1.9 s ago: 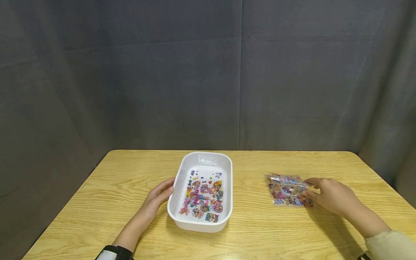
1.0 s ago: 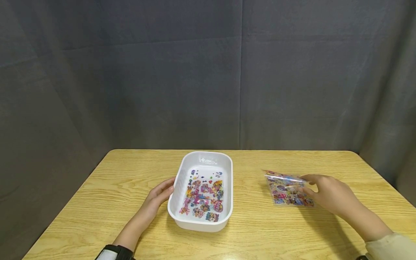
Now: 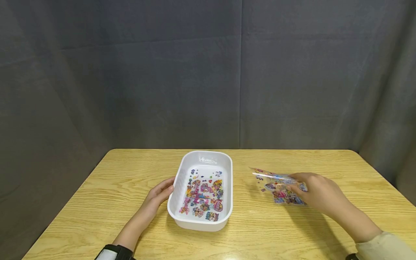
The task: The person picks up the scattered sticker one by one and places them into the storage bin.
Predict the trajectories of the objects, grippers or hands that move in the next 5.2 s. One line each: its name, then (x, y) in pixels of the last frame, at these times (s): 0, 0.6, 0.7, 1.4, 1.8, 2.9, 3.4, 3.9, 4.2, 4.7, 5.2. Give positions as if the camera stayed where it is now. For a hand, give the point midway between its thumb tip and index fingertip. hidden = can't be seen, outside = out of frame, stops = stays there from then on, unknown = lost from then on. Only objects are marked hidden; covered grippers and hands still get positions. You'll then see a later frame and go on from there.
clear sticker sheet with pink and purple cartoon figures: (276, 180) (272, 179) (270, 178) (259, 174) (250, 171) (222, 167) (214, 173) (206, 185) (204, 190) (203, 194) (201, 200)
right hand: (284, 180) (280, 179) (279, 179) (270, 174) (260, 170) (238, 168) (231, 174) (225, 181) (222, 184) (219, 186) (218, 188)

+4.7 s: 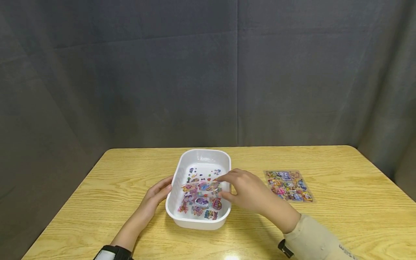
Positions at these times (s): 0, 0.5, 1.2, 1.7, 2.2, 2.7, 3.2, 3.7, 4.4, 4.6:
right hand: (217, 184) (217, 186) (226, 182) (238, 179) (247, 183) (257, 184) (264, 183) (270, 183) (278, 182) (281, 182)

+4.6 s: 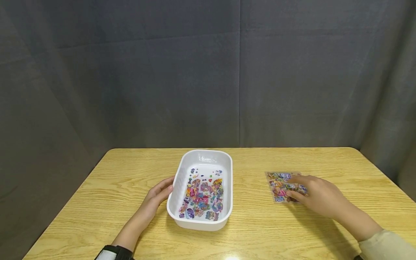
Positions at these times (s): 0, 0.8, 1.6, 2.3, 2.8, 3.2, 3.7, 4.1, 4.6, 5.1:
right hand: (283, 184) (290, 186) (292, 188) (293, 188) (293, 188) (293, 187) (293, 185) (292, 180) (289, 178) (287, 176)

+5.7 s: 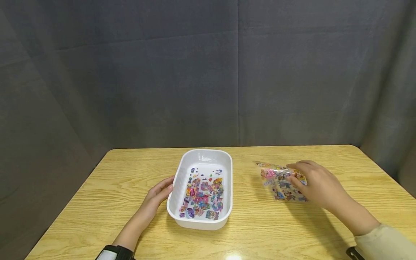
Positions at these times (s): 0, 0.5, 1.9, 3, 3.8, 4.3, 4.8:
clear sticker sheet with colorful robots: (280, 173) (270, 168) (243, 166) (223, 169) (212, 175) (206, 184) (204, 195)
right hand: (283, 170) (275, 166) (250, 164) (233, 168) (223, 170) (215, 176) (213, 185)

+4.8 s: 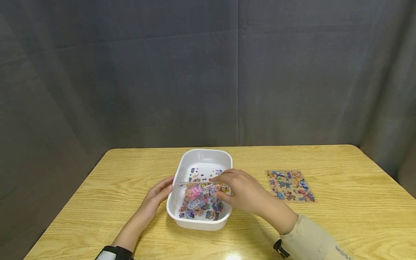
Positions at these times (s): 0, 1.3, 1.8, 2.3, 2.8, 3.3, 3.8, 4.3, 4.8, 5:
right hand: (213, 185) (221, 178) (236, 167) (249, 164) (262, 163) (274, 161) (283, 161) (291, 164) (296, 170) (296, 172)

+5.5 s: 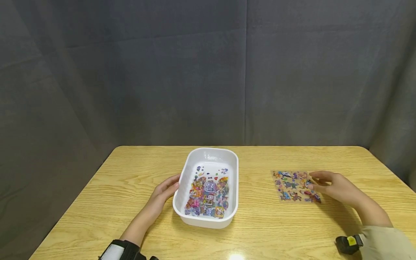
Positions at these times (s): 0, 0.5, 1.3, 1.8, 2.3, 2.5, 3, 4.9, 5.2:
clear sticker sheet with blue and pink cartoon shapes: (296, 186) (296, 186) (294, 186) (294, 185) (295, 184) (295, 182) (297, 178) (283, 167) (278, 167)
right hand: (304, 178) (300, 185) (302, 186) (302, 186) (301, 184) (303, 181) (303, 176) (288, 166) (283, 166)

